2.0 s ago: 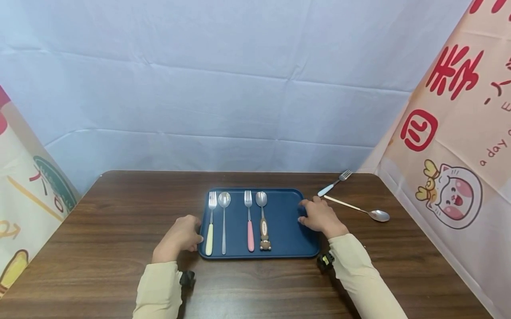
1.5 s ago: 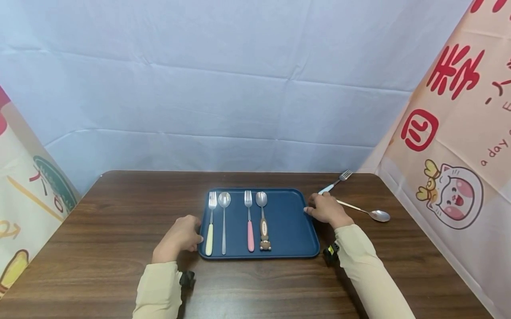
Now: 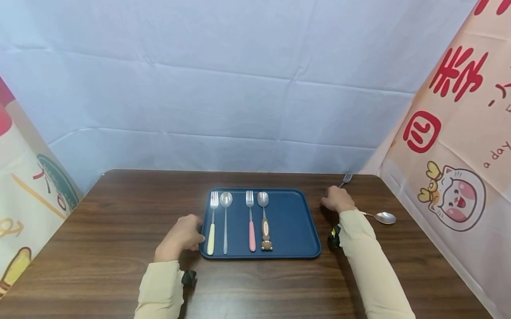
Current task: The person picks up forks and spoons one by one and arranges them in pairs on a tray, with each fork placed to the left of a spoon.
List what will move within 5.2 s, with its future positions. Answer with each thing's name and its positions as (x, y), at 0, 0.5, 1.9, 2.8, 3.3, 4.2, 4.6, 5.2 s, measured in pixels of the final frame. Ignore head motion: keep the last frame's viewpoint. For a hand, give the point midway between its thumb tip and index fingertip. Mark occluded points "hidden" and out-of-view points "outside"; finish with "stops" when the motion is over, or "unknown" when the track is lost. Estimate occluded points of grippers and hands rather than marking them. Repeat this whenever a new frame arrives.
fork with light blue handle: (341, 185) (342, 188) (340, 194) (329, 197) (320, 202) (304, 209) (297, 213) (291, 218)
right hand: (332, 201) (343, 203) (349, 206) (339, 210) (330, 215) (314, 225) (308, 230) (302, 234)

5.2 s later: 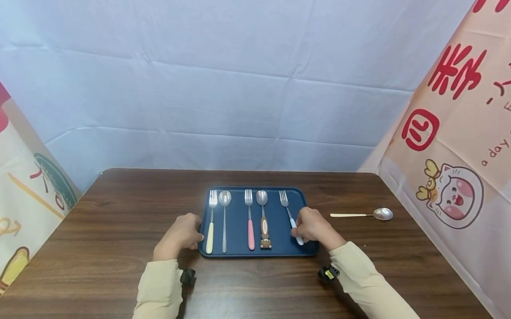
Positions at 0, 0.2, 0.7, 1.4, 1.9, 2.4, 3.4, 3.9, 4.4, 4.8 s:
right hand: (301, 232) (297, 233) (292, 237) (292, 232) (298, 223) (300, 224) (331, 218) (341, 218) (348, 219) (352, 220)

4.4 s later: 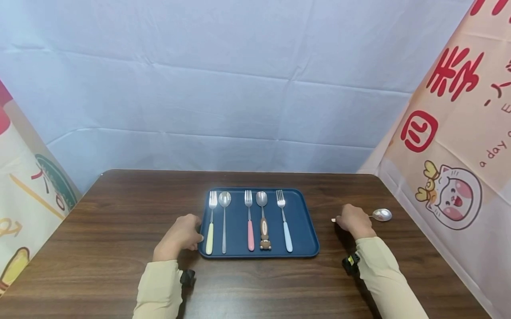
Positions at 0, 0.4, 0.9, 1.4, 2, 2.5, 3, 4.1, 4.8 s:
spoon with cream handle: (363, 217) (361, 217) (349, 214) (346, 215) (347, 215) (347, 214) (347, 211) (329, 214) (309, 217)
right hand: (348, 220) (352, 221) (358, 226) (357, 228) (360, 228) (359, 229) (358, 226) (339, 229) (322, 233)

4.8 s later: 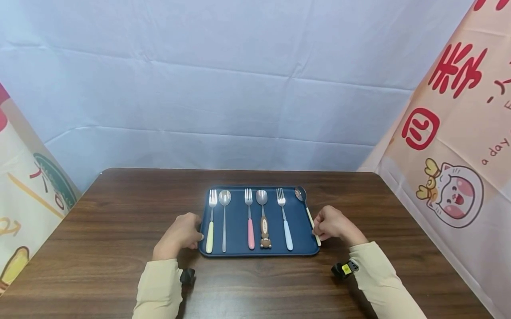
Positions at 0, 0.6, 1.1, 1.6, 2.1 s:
spoon with cream handle: (310, 215) (302, 216) stops
right hand: (322, 232) (314, 231) (310, 234) stops

